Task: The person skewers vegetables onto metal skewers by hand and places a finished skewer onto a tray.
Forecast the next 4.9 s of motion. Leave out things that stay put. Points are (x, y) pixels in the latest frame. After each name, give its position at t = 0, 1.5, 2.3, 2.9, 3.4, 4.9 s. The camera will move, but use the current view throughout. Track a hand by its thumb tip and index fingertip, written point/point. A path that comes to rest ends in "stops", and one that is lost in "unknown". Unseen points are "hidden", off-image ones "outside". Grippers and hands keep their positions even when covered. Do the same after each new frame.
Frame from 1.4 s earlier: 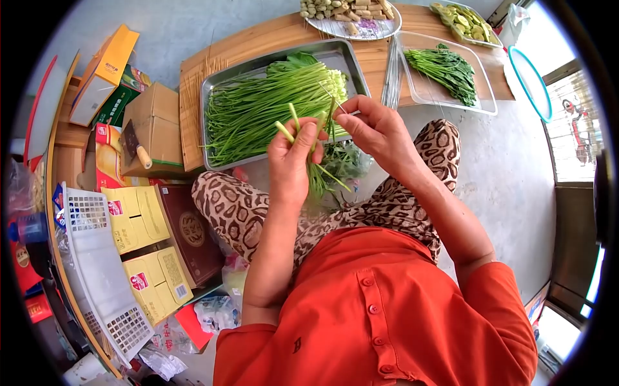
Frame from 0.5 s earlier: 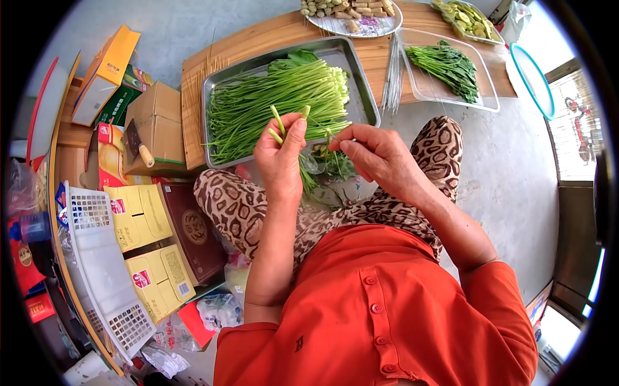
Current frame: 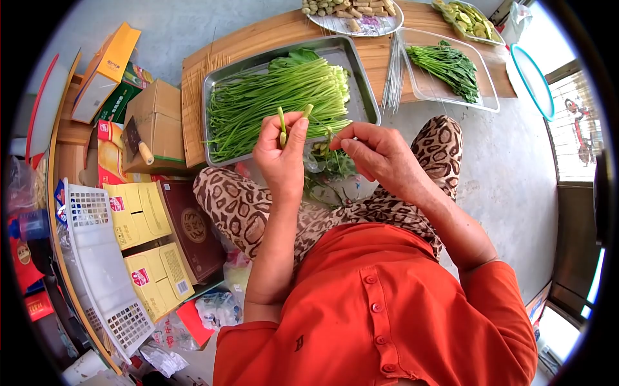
metal skewer threaded with chives: (331, 139) (333, 111) (332, 138) (331, 138) (328, 133) (334, 136)
small bunch of green chive stalks: (289, 140) (311, 157) (302, 157) (293, 150) (300, 153) (308, 159)
left hand: (303, 120)/(299, 117) (322, 131)/(332, 133) (306, 123)/(309, 120) (307, 126)/(303, 123) (314, 131)/(310, 126) (310, 126)/(312, 119)
right hand: (345, 141)/(339, 150) (337, 120)/(335, 124) (348, 143)/(339, 152) (346, 144)/(338, 153) (342, 141)/(333, 149) (353, 146)/(344, 151)

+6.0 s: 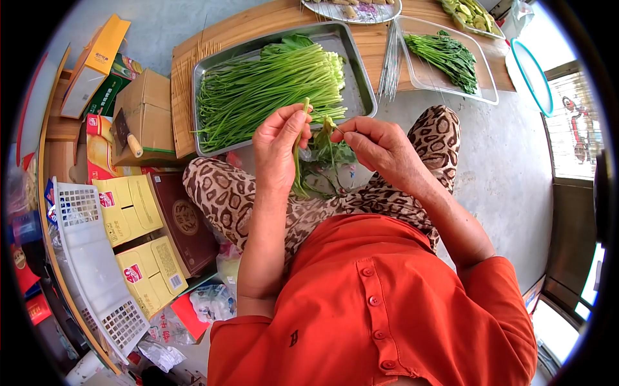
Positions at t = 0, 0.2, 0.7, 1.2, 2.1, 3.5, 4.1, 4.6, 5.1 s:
metal skewer threaded with chives: (331, 126) (331, 127) (330, 129) (325, 129) (333, 125) (382, 150) (393, 153) (424, 153) (374, 126)
small bunch of green chive stalks: (298, 147) (294, 145) (293, 138) (292, 137) (317, 142) hidden hidden hidden hidden
handful of green chive stalks: hidden hidden hidden hidden hidden hidden (282, 77) (191, 79) (304, 131)
left hand: (299, 112)/(306, 106) (300, 113)/(305, 107) (301, 117)/(307, 113) (299, 117)/(304, 114) (324, 122)/(336, 114) (309, 87)/(305, 75) (292, 72)/(289, 66) (162, 32)/(183, 25) (301, 87)/(311, 83)
right hand: (350, 137)/(340, 143) (350, 139)/(341, 145) (348, 140)/(339, 148) (343, 138)/(334, 150) (346, 126)/(335, 143) (391, 155)/(385, 167) (404, 158)/(397, 170) (437, 164)/(425, 176) (389, 136)/(378, 149)

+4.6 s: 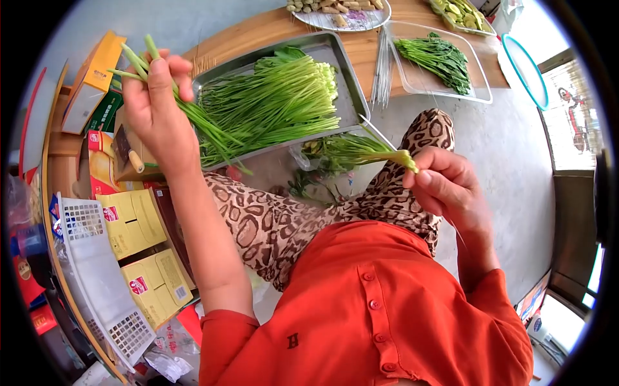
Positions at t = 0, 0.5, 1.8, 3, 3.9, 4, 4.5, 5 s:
metal skewer threaded with chives: (408, 162) (359, 139) (348, 145) (346, 142) (349, 141) stops
handful of green chive stalks: (184, 104) (293, 146) (292, 152) (292, 150) (305, 150) (306, 152) stops
left hand: (153, 61)/(172, 52) (288, 104)/(298, 99) (294, 112)/(304, 111) (291, 112)/(297, 109) (305, 120)/(302, 117) (305, 119)/(302, 116) (308, 123)/(306, 121) (309, 120)/(315, 115)
right hand: (422, 171)/(411, 184) (373, 147)/(364, 160) (360, 151)/(354, 164) (358, 147)/(352, 160) (361, 145)/(354, 158) (361, 145)/(354, 158) (360, 148)/(355, 161) (363, 150)/(357, 162)

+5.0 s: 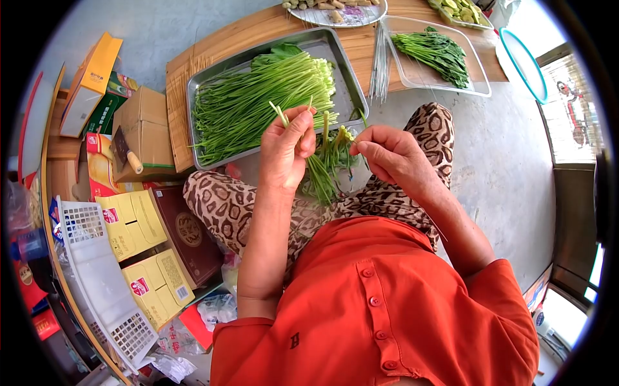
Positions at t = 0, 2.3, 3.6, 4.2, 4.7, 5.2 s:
metal skewer threaded with chives: (350, 139) (346, 142) (350, 129) (344, 117) (345, 113) (350, 137)
handful of green chive stalks: (306, 152) (299, 154) (295, 152) (324, 150) (317, 157) (298, 160)
left hand: (307, 115)/(313, 110) (301, 116)/(306, 110) (300, 117)/(308, 109) (347, 142)/(351, 154) (331, 128)/(340, 128) (293, 117)/(301, 116)
right hand: (362, 144)/(357, 156) (357, 147)/(352, 159) (363, 134)/(356, 146) (346, 131)/(344, 132) (349, 123)/(349, 126) (362, 145)/(354, 153)

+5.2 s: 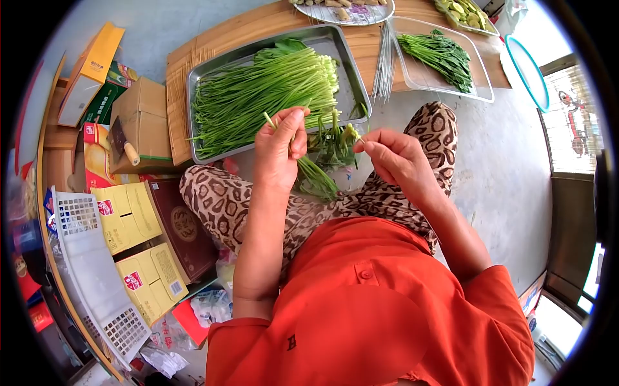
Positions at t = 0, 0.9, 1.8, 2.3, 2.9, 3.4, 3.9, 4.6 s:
metal skewer threaded with chives: (355, 136) hidden (345, 133) (341, 115) (346, 109) (350, 129) (349, 142) (347, 142)
handful of green chive stalks: (300, 157) (305, 155) (301, 154) (313, 148) (315, 146) (300, 158) (305, 156) (307, 155)
left hand: (297, 113)/(305, 112) (303, 112)/(309, 110) (308, 112)/(317, 114) (334, 132)/(325, 131) (339, 135)/(335, 128) (302, 116)/(307, 114) stops

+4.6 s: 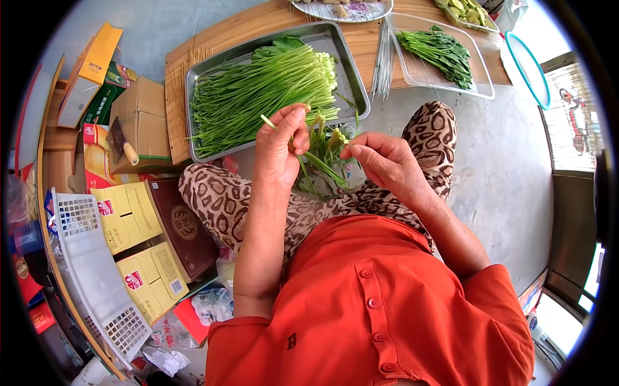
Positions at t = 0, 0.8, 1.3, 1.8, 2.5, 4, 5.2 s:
metal skewer threaded with chives: (344, 140) (346, 138) (343, 139) (344, 140) (344, 140) (344, 142) (353, 111)
handful of green chive stalks: (304, 153) (306, 151) (305, 152) (304, 152) (304, 152) (303, 155) (320, 142)
left hand: (300, 112)/(304, 109) (301, 110)/(306, 107) (299, 110)/(304, 109) (299, 111)/(304, 109) (300, 112)/(304, 108) (300, 115)/(305, 113) (338, 133)/(335, 126)
right hand: (356, 149)/(346, 159) (357, 146)/(348, 157) (355, 147)/(346, 158) (355, 148)/(346, 159) (356, 149)/(347, 160) (355, 149)/(347, 161) (357, 125)/(355, 130)

